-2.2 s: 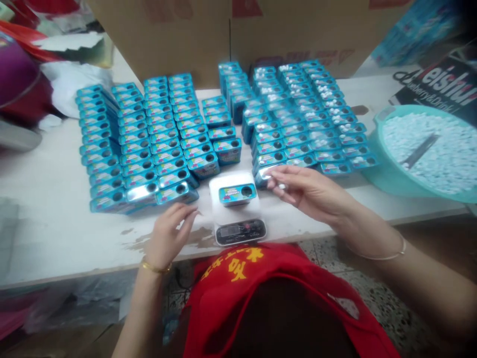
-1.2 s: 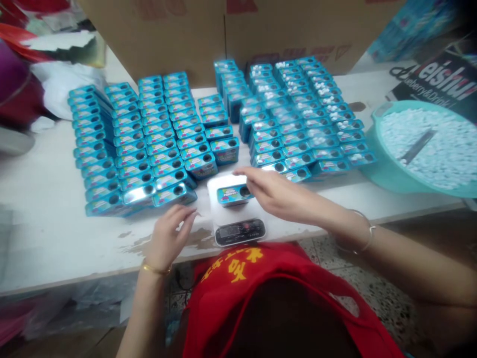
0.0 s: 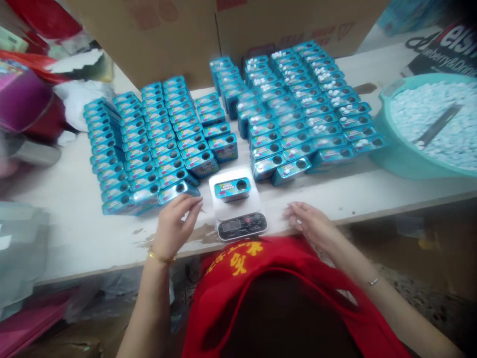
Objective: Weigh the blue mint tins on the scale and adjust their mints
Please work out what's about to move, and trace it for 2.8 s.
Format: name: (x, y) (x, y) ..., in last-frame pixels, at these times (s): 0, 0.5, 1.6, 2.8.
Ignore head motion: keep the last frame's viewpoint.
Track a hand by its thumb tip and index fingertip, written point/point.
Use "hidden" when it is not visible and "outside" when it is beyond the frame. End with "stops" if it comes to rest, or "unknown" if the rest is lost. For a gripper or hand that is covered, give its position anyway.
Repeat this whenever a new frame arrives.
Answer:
blue mint tin: (232, 189) (232, 189) (200, 86) (202, 91)
blue mint tin: (268, 165) (268, 165) (268, 165) (241, 180)
left hand: (201, 207)/(205, 202) (224, 198)/(221, 180) (203, 89)/(200, 86) (244, 185)/(240, 184)
right hand: (291, 206)/(290, 209) (260, 183)/(262, 188) (294, 212)/(288, 209) (299, 212)/(294, 209)

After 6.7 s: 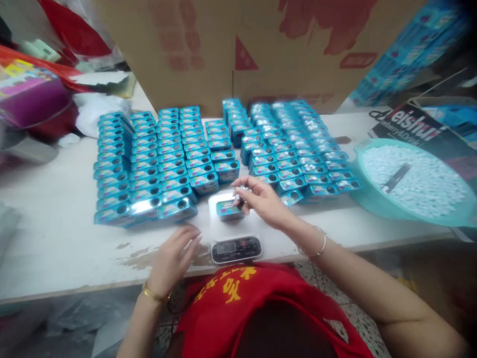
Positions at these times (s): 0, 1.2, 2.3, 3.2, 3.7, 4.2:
left hand: (198, 241)/(203, 236) (199, 239)/(202, 236) (200, 236)/(204, 233) (208, 227)/(211, 214) (240, 219)/(241, 199) (219, 220)/(220, 204)
right hand: (236, 189)/(234, 187) (247, 203)/(236, 206) (238, 203)/(229, 196) (274, 228)/(273, 228) (247, 199)/(244, 202) (245, 203)/(237, 205)

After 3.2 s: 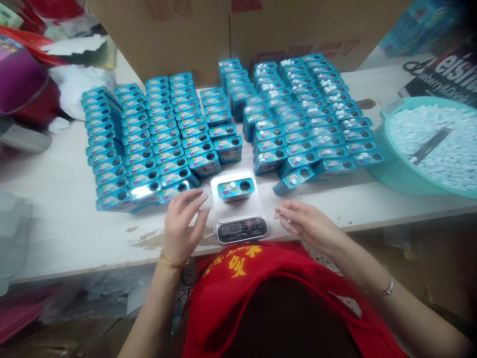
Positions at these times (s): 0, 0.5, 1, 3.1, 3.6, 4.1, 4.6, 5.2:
left hand: (209, 210)/(211, 198) (243, 201)/(243, 179) (220, 203)/(220, 186) (206, 204)/(208, 196) (205, 213)/(207, 205) (206, 210)/(209, 203) (206, 207)/(209, 201) (211, 206)/(215, 196)
right hand: (280, 208)/(278, 209) (250, 180)/(246, 182) (247, 184)/(238, 187) unknown

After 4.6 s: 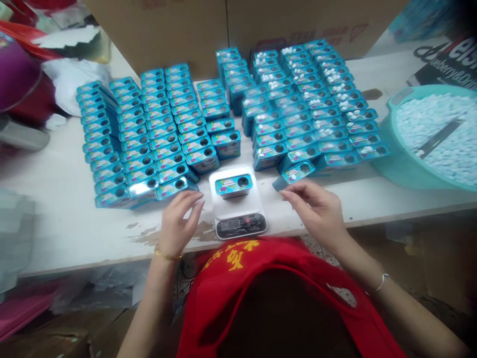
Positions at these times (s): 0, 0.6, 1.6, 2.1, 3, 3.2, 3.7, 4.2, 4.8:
blue mint tin: (234, 185) (234, 185) (202, 62) (208, 76) stops
blue mint tin: (295, 175) (295, 175) (295, 175) (306, 160) (242, 182) (236, 184) (233, 186) (232, 186) (237, 188)
left hand: (203, 204)/(206, 198) (208, 203)/(211, 193) (221, 51)/(210, 55) (310, 190)/(310, 171) (250, 191)/(245, 191) (246, 195)/(246, 178) (204, 214)/(201, 204) (211, 208)/(213, 196) (231, 200)/(247, 193)
right hand: (285, 195)/(285, 198) (245, 177)/(246, 183) (291, 213)/(282, 206) (294, 206)/(287, 206) (295, 209)/(290, 208) (297, 207)/(292, 209) (300, 201)/(297, 204) (244, 179)/(243, 181) (260, 191)/(256, 194)

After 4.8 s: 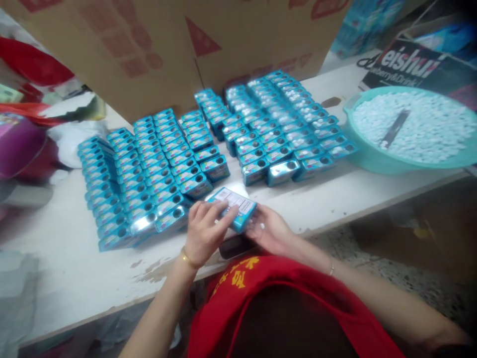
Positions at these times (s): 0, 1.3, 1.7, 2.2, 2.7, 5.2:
blue mint tin: (204, 94) (204, 94) (204, 94) (204, 94) (204, 94) (195, 90)
left hand: (227, 220)/(240, 211) (255, 245)/(262, 232) (291, 248)/(289, 248) (255, 226)/(259, 222) (230, 199)/(231, 201) (193, 100)/(197, 98)
right hand: (253, 206)/(249, 210) (271, 220)/(260, 219) (285, 232)/(272, 232) (271, 225)/(264, 222) (272, 221)/(264, 219) unknown

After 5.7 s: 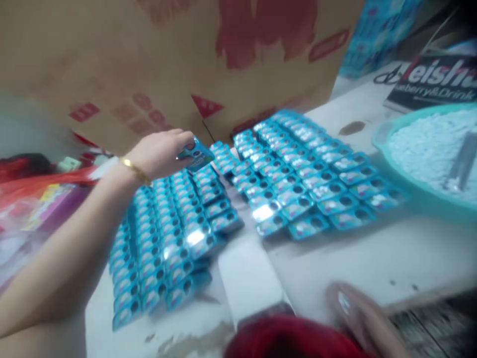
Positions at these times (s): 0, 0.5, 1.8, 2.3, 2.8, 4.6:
blue mint tin: (195, 155) (258, 294) (242, 333) stops
handful of white mints: hidden (352, 312) (315, 342) (297, 320) hidden hidden
left hand: (200, 160)/(193, 154) (258, 302)/(256, 272) outside/(320, 349) (294, 333)/(301, 325) (285, 329)/(297, 317) (310, 355)/(315, 352)

